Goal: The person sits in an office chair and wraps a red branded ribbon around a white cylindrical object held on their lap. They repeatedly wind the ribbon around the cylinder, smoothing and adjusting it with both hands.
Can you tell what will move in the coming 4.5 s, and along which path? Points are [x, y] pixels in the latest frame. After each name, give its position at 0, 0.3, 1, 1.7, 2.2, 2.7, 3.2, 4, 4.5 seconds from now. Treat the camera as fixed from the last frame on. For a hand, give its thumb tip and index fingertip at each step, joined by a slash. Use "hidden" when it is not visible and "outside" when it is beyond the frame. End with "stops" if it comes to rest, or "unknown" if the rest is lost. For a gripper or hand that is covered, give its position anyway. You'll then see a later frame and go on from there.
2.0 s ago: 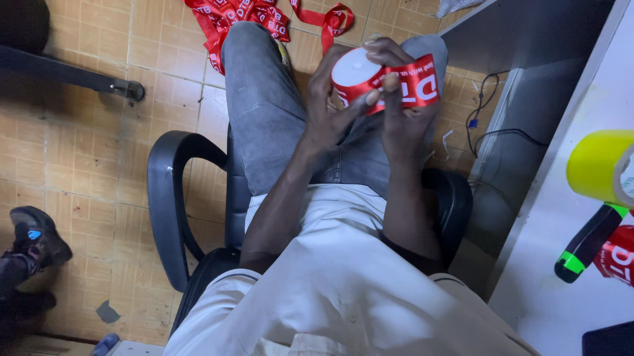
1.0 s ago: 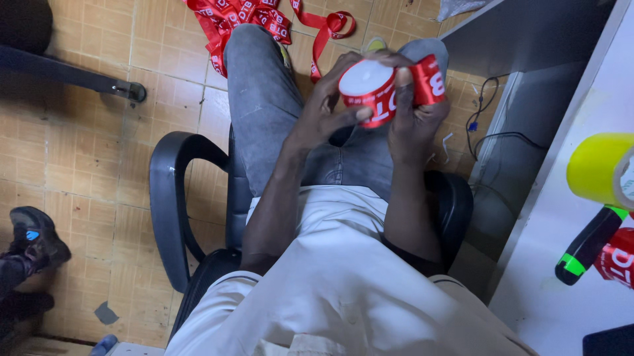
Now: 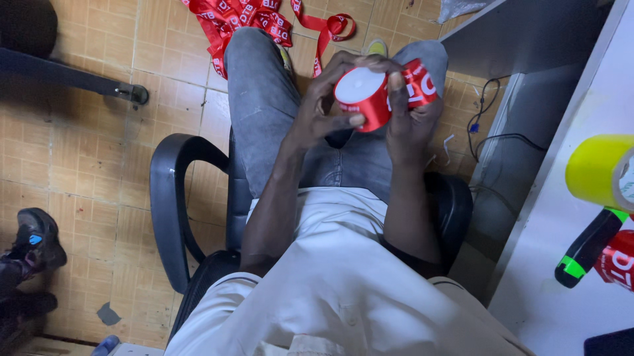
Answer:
white cylindrical spool: [363, 92] [360, 88] [363, 94] [366, 89] [373, 86] [365, 86] [353, 89] [367, 77] [371, 77]
red branded ribbon: [418, 84] [416, 90] [419, 83] [424, 85] [428, 92] [423, 107] [412, 89] [422, 88] [428, 93]
left hand: [365, 124]/[371, 72] [371, 110]/[368, 73] [362, 124]/[370, 69] [367, 114]/[375, 66] [379, 96]/[377, 88] [387, 111]/[375, 67] [366, 104]/[359, 76] [366, 101]/[372, 69] [373, 104]/[377, 68]
right hand: [391, 81]/[373, 75] [389, 82]/[374, 73] [391, 80]/[364, 77] [398, 72]/[383, 67] [409, 77]/[403, 72] [395, 90]/[377, 72] [381, 86]/[369, 78] [399, 71]/[386, 65] [403, 76]/[390, 68]

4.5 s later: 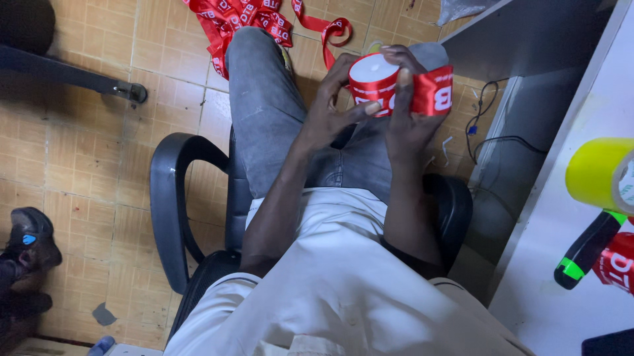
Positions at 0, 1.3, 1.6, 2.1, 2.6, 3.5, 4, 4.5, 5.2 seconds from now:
white cylindrical spool: [374, 76] [365, 88] [358, 85] [353, 90] [359, 85] [374, 81] [373, 81] [363, 82] [360, 81]
red branded ribbon: [431, 92] [424, 97] [415, 94] [415, 89] [419, 86] [430, 96] [430, 95] [415, 92] [420, 91]
left hand: [376, 103]/[380, 67] [386, 111]/[378, 70] [380, 105]/[368, 73] [363, 110]/[362, 72] [370, 111]/[368, 68] [391, 110]/[381, 60] [383, 108]/[384, 71] [384, 105]/[369, 66] [377, 104]/[369, 68]
right hand: [407, 75]/[393, 67] [396, 78]/[376, 76] [394, 84]/[373, 76] [384, 78]/[369, 73] [389, 81]/[369, 65] [409, 78]/[393, 63] [405, 78]/[386, 71] [397, 81]/[381, 67] [389, 80]/[379, 63]

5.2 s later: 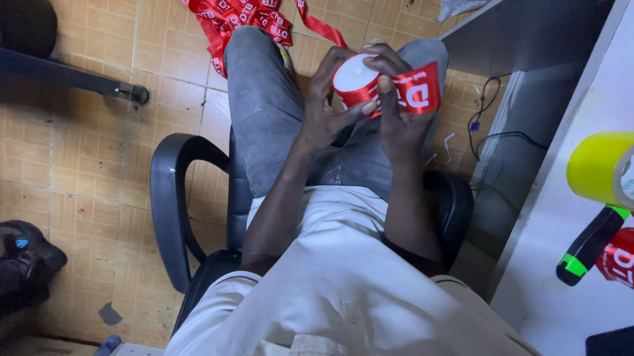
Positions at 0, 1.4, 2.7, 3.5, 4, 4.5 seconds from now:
red branded ribbon: [417, 90] [427, 102] [418, 105] stops
right hand: [385, 79]/[376, 62] [398, 75]/[392, 66] [391, 92]/[368, 79] [393, 83]/[379, 64] [393, 77]/[378, 64] [391, 76]/[375, 64]

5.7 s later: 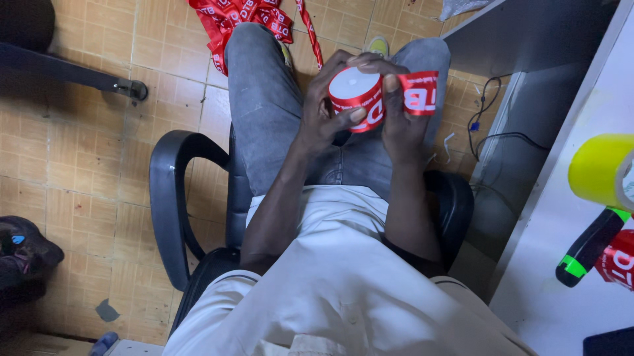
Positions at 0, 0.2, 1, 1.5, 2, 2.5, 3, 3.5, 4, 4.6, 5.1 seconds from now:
white cylindrical spool: [356, 92] [368, 80] [384, 68] [371, 85] [361, 80] [349, 87] [346, 87] [356, 91] [355, 91] [357, 88] [361, 84]
red branded ribbon: [418, 93] [430, 88] [441, 96] [433, 90] [422, 110] [414, 93] [407, 96] [417, 84] [413, 79] [417, 85] [418, 95]
left hand: [367, 107]/[368, 73] [367, 99]/[377, 65] [384, 92]/[355, 36] [371, 111]/[374, 73] [386, 102]/[373, 64] [371, 111]/[361, 71] [361, 110]/[359, 59] [363, 117]/[366, 65] [362, 113]/[366, 66] [368, 120]/[367, 70] [366, 90]/[355, 74]
right hand: [387, 80]/[366, 73] [395, 73]/[396, 65] [416, 72]/[421, 65] [406, 71]/[381, 61] [391, 80]/[399, 68] [380, 79]/[371, 81] [373, 76]/[368, 65] [387, 80]/[366, 64] [385, 76]/[364, 69] [385, 80]/[366, 73] [396, 79]/[381, 69]

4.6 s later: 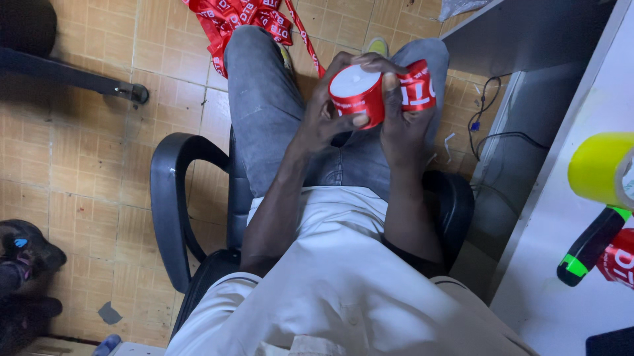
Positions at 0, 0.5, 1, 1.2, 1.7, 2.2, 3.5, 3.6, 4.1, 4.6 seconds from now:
white cylindrical spool: [357, 89] [360, 84] [365, 84] [365, 96] [364, 94] [358, 96] [348, 78] [345, 71] [355, 51] [357, 74]
red branded ribbon: [416, 86] [417, 95] [424, 97] [421, 85] [425, 84] [419, 89] [410, 97] [405, 94] [423, 79] [423, 78]
left hand: [368, 121]/[366, 71] [365, 91]/[355, 75] [378, 102]/[367, 66] [363, 116]/[368, 70] [371, 124]/[370, 73] [363, 124]/[369, 67] [370, 95]/[344, 56] [383, 94]/[347, 48] [372, 96]/[368, 42] [369, 106]/[366, 47]
right hand: [384, 80]/[366, 74] [395, 80]/[380, 70] [397, 82]/[378, 69] [399, 79]/[391, 72] [394, 79]/[372, 71] [389, 76]/[366, 77] [391, 72]/[369, 65] [372, 88]/[353, 54] [400, 61]/[374, 42] [402, 72]/[365, 54]

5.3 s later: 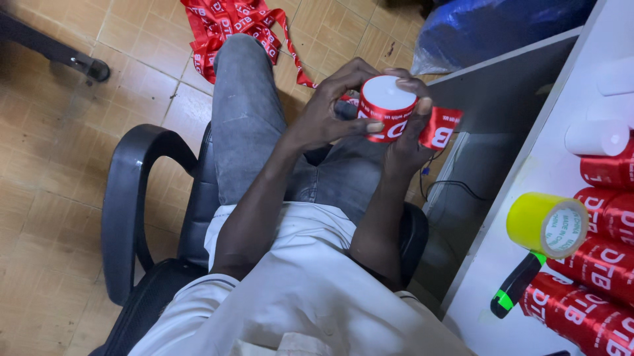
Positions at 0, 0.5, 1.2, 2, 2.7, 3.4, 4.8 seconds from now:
white cylindrical spool: [387, 100] [379, 103] [370, 98] [366, 85] [376, 89] [364, 93] [357, 99]
red branded ribbon: [440, 129] [433, 126] [421, 134] [420, 117] [426, 127] [413, 132] [414, 130]
left hand: [383, 128]/[396, 80] [380, 137]/[388, 94] [386, 132]/[381, 81] [379, 109]/[375, 72] [383, 107]/[381, 67] [383, 112]/[374, 77] [379, 125]/[368, 85]
right hand: [424, 105]/[397, 91] [417, 105]/[387, 90] [402, 106]/[390, 86] [389, 100]/[392, 71] [399, 99]/[395, 80] [393, 103]/[383, 86] [393, 104]/[374, 94]

